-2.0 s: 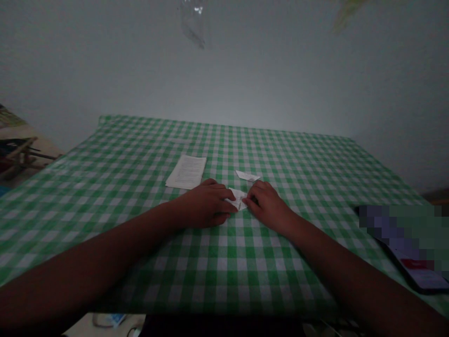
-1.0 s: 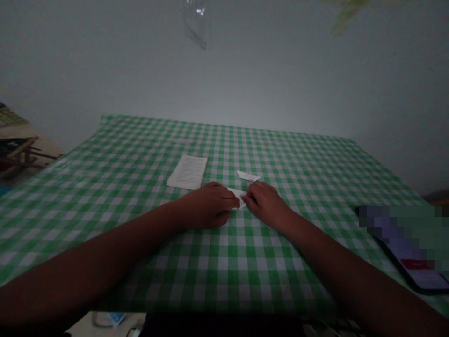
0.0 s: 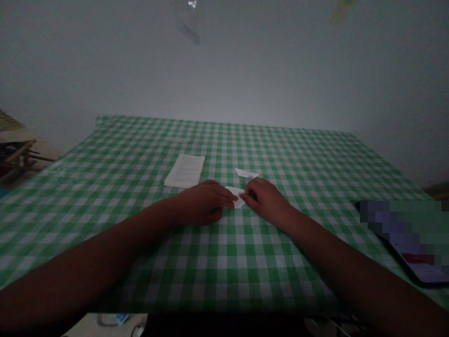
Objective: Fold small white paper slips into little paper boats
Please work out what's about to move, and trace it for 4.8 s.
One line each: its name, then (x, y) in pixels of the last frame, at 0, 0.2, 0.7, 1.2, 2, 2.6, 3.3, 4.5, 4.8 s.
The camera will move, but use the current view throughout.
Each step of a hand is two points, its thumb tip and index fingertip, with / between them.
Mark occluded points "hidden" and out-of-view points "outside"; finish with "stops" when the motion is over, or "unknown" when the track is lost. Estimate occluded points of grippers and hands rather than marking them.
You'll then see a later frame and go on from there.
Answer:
right hand: (242, 195)/(248, 199) (243, 195)/(248, 199) (242, 195)/(247, 198) (242, 196)/(248, 197) (244, 208)/(231, 202) (243, 211)/(232, 199) (243, 211)/(231, 198) (243, 210)/(232, 199) (245, 210)/(234, 201)

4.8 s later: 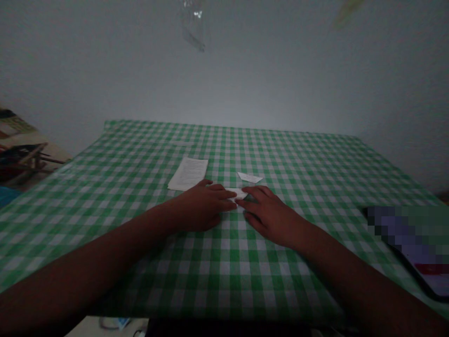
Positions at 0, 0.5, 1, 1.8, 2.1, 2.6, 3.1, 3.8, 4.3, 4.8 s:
left hand: (218, 216)/(236, 208) (217, 216)/(238, 209) (217, 215)/(237, 209) (217, 219)/(238, 209) (217, 218)/(235, 210) (219, 217)/(238, 208) (216, 215)/(236, 209) (222, 203)/(234, 203) (227, 209)/(232, 211) (234, 203)/(235, 206)
right hand: (248, 214)/(237, 204) (251, 212)/(237, 205) (252, 208)/(243, 200) (247, 214)/(236, 209) (257, 204)/(247, 197) (253, 206)/(245, 198) (258, 202)/(249, 194) (245, 211)/(234, 204) (248, 217)/(234, 214) (248, 216)/(235, 211)

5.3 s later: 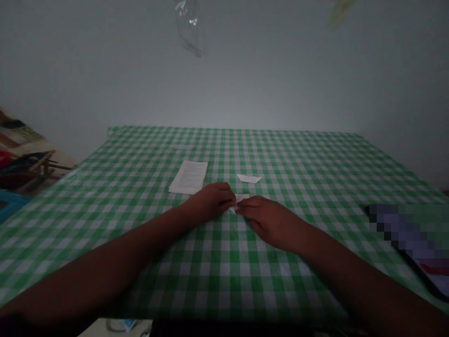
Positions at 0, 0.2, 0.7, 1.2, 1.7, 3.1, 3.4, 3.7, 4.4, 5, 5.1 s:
left hand: (235, 204)/(235, 208) (234, 204)/(235, 207) (234, 204)/(233, 203) (233, 211)/(233, 207) (233, 210)/(233, 206) (233, 211)/(234, 207) (233, 212)/(234, 207) (233, 211)/(234, 206) (232, 209)/(233, 205) (219, 202)/(232, 204) (223, 208)/(235, 209)
right hand: (248, 218)/(233, 215) (249, 219)/(233, 216) (250, 218)/(235, 212) (250, 216)/(234, 207) (245, 220)/(235, 205) (233, 227)/(234, 205) (234, 228)/(235, 208) (238, 216)/(235, 210) (235, 213)/(235, 209) stops

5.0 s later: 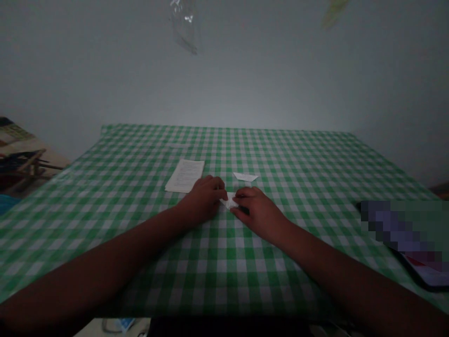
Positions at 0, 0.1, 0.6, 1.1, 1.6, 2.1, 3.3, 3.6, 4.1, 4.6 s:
left hand: (216, 201)/(228, 202) (219, 206)/(232, 207) (218, 214)/(234, 207) (222, 217)/(234, 209) (225, 213)/(238, 211) (222, 205)/(232, 203) (227, 218)/(235, 206) (222, 218)/(235, 205) (223, 212)/(232, 208) (229, 210)/(231, 213)
right hand: (232, 209)/(230, 204) (233, 208)/(229, 205) (246, 211)/(233, 208) (260, 202)/(247, 199) (250, 205)/(238, 198) (243, 212)/(235, 209) (250, 204)/(241, 199) (240, 219)/(230, 205) (237, 215)/(228, 207) (236, 208)/(232, 209)

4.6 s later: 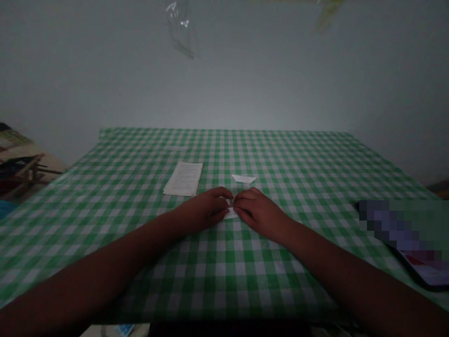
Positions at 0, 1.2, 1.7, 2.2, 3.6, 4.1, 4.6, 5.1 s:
left hand: (228, 212)/(230, 215) (223, 200)/(222, 205) (215, 206)/(227, 203) (223, 208)/(227, 207) (217, 209)/(238, 212) (217, 210)/(240, 212) (220, 208)/(240, 204) (212, 212)/(223, 206)
right hand: (235, 210)/(231, 211) (233, 221)/(230, 199) (236, 216)/(234, 197) (241, 207)/(242, 193) (244, 204)/(245, 207) (243, 204)/(245, 207) (246, 207)/(237, 207) (250, 214)/(240, 203)

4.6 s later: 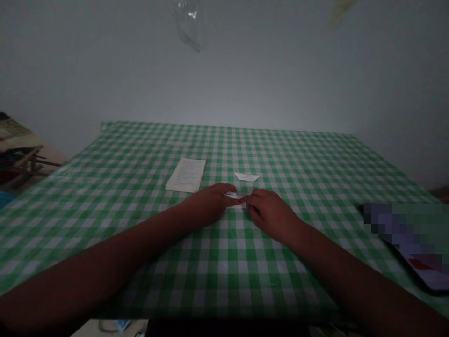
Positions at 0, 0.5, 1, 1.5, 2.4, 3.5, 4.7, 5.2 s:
left hand: (223, 206)/(243, 202) (215, 210)/(225, 204) (216, 205)/(214, 204) (221, 217)/(219, 214) (232, 207)/(240, 190) (233, 205)/(236, 203) (233, 209)/(231, 212) (235, 208)/(231, 210)
right hand: (249, 206)/(240, 205) (252, 213)/(242, 202) (252, 213)/(242, 201) (254, 212)/(246, 201) (242, 208)/(244, 207) (242, 210)/(241, 202) (249, 211)/(248, 215) (247, 206)/(247, 213)

